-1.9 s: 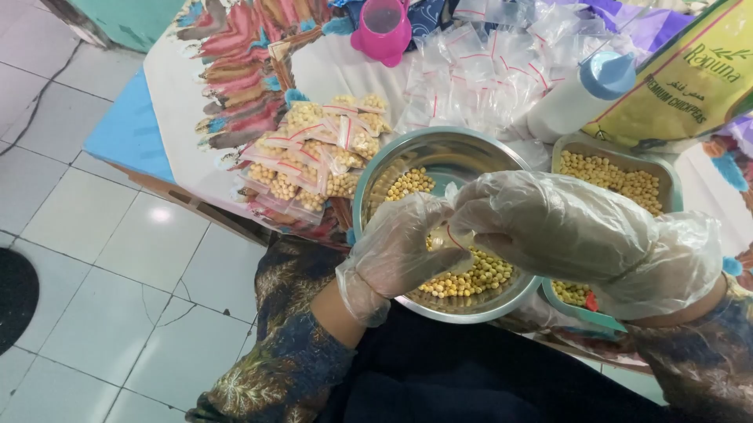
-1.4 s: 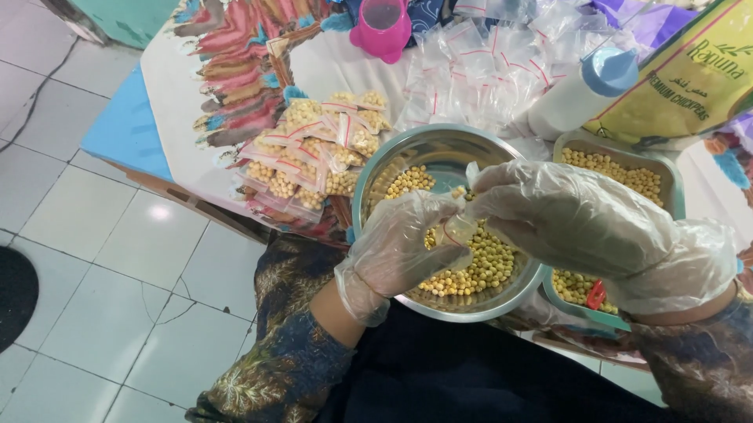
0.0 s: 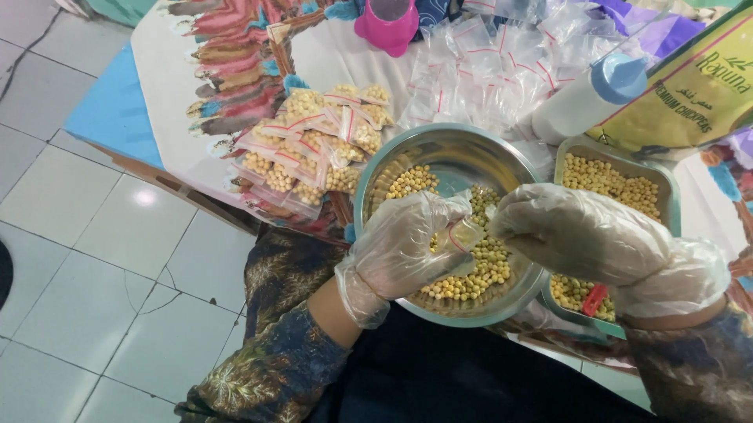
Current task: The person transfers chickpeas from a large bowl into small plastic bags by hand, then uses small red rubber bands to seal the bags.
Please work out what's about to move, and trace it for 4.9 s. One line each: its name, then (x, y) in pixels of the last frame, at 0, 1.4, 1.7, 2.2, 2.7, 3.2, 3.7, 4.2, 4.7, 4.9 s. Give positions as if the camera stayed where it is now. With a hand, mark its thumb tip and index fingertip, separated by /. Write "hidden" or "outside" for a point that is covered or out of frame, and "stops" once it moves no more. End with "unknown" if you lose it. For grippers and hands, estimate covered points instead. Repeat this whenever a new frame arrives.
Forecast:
left hand: (474, 253)/(458, 218) (464, 253)/(465, 222) (463, 253)/(468, 218) (461, 251)/(467, 217) (461, 258)/(452, 219) (456, 258)/(453, 217) (458, 257)/(452, 217) (462, 255)/(459, 215) (471, 257)/(471, 219) (473, 264)/(473, 223)
right hand: (512, 243)/(502, 234) (489, 284)/(472, 238) (458, 297)/(447, 243) (472, 279)/(472, 268) (491, 234)/(487, 225) (478, 241)/(462, 235) (482, 244)/(468, 232) (484, 273)/(484, 242) (458, 299)/(479, 275) (457, 297)/(466, 281)

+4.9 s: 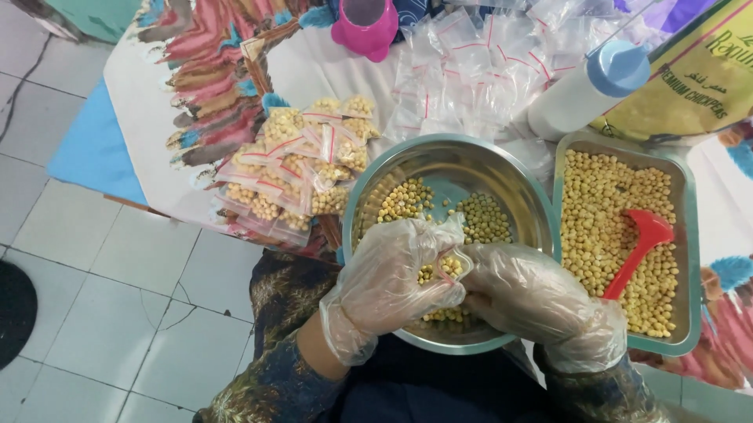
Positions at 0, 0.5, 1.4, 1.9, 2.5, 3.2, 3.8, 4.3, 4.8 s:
right hand: (456, 312)/(465, 292) (469, 312)/(476, 303) (461, 310)/(466, 298) (495, 288)/(481, 271) (475, 286)/(465, 276) (480, 274)/(467, 265) (461, 322)/(455, 285) (446, 303)/(457, 301) (479, 280)/(470, 264)

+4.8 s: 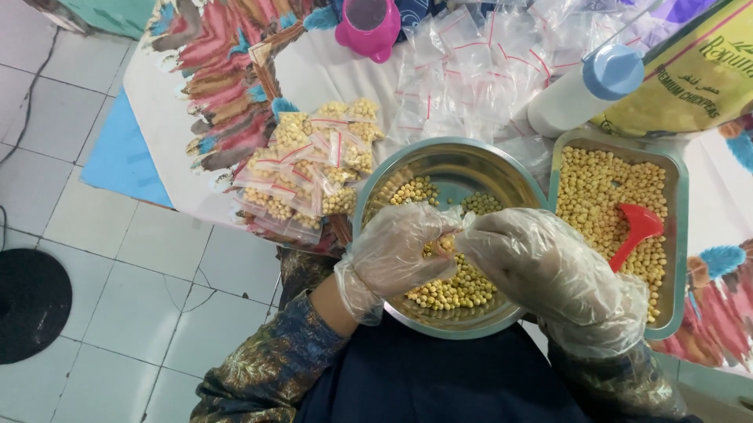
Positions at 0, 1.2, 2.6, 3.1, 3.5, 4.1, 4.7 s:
small clear zip bag with chickpeas: (441, 247) (452, 243) (449, 246) (450, 246) (453, 244) (459, 240) (460, 239)
left hand: (454, 263)/(454, 228) (455, 260)/(469, 226) (461, 256)/(464, 245) (455, 254)/(460, 246) (462, 251)/(460, 250) (459, 245)/(457, 248) (457, 240)/(455, 246)
right hand: (474, 255)/(466, 240) (462, 254)/(467, 211) (463, 251)/(467, 249) (463, 251)/(461, 246) (466, 250)/(463, 247) (465, 251)/(463, 253) (470, 244)/(470, 243)

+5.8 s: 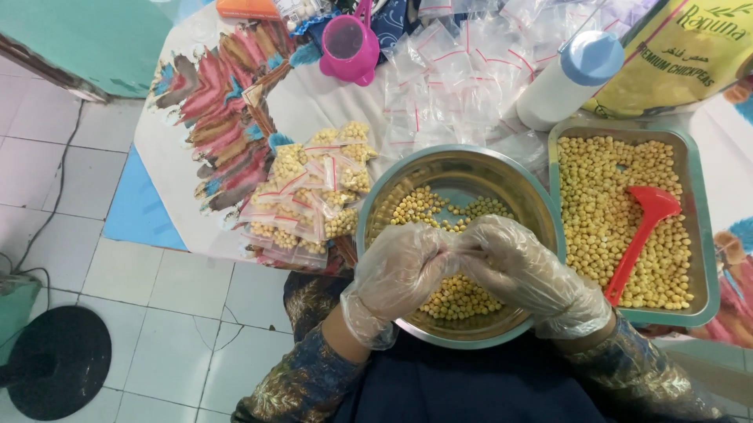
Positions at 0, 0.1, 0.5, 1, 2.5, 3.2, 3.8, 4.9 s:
left hand: (447, 254)/(450, 263) (448, 254)/(448, 261) (450, 258)/(453, 265) (445, 246)/(443, 255) (443, 257)/(437, 269) (436, 248)/(433, 254) (442, 261)/(445, 268) (433, 250)/(432, 264)
right hand: (467, 251)/(461, 252) (462, 254)/(456, 253) (466, 254)/(460, 250) (475, 243)/(471, 249) (465, 261)/(461, 259) (472, 254)/(473, 248) (463, 267)/(460, 256) (474, 253)/(467, 253)

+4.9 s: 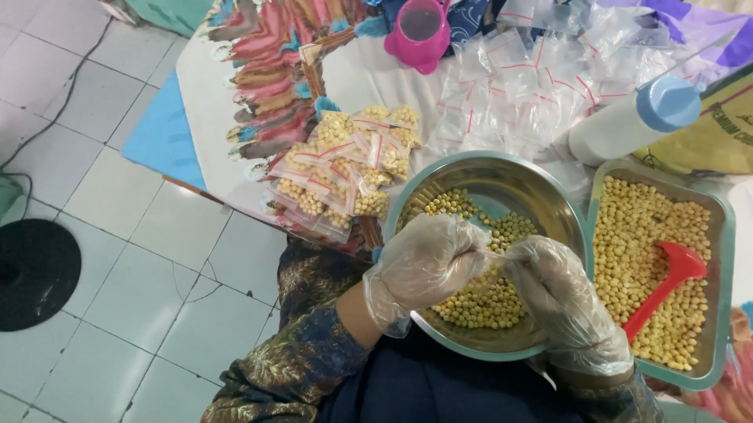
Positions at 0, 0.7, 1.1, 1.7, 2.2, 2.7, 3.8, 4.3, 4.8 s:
small clear zip bag with chickpeas: (492, 261) (488, 261) (484, 278) (451, 271) (392, 170) (385, 151) hidden hidden hidden
left hand: (481, 248)/(478, 262) (482, 269)/(491, 243) (482, 283)/(459, 280) (426, 274)/(430, 261) (379, 182)/(363, 186) (376, 170)/(364, 155) (541, 236)/(550, 212) (516, 226)/(551, 172) (492, 244)/(517, 170)
right hand: (509, 262)/(501, 260) (499, 265)/(498, 267) (498, 281)/(494, 278) (476, 274)/(468, 260) (412, 162)/(408, 155) (401, 160)/(408, 147) (559, 253)/(563, 244) (567, 265)/(568, 256) (547, 261)/(532, 251)

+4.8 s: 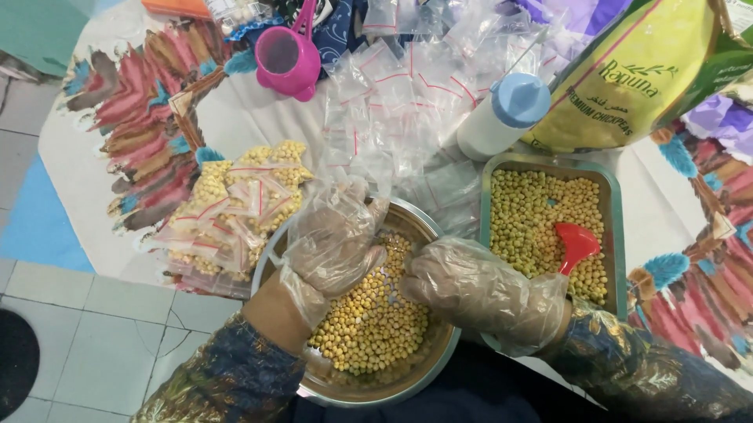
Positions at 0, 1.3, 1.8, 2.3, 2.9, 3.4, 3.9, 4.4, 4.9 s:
empty clear zip bag with red strip: hidden (426, 181) (389, 249) (336, 302) (353, 298) (345, 309) (355, 299) (337, 308) (341, 307)
left hand: (387, 269)/(398, 189) (404, 248)/(410, 211) (376, 313)/(350, 251) (329, 325)/(305, 285) (337, 307)/(334, 279) (358, 307)/(323, 272) (376, 330)/(349, 264) (366, 299)/(322, 269) (356, 305)/(319, 271)
right hand: (414, 296)/(405, 284) (441, 181)/(435, 173) (403, 257)/(409, 253) (347, 294)/(347, 290) (352, 292)/(362, 279) (348, 297)/(347, 287) (346, 293)/(349, 284) (325, 306)/(328, 296) (340, 296)/(344, 295)

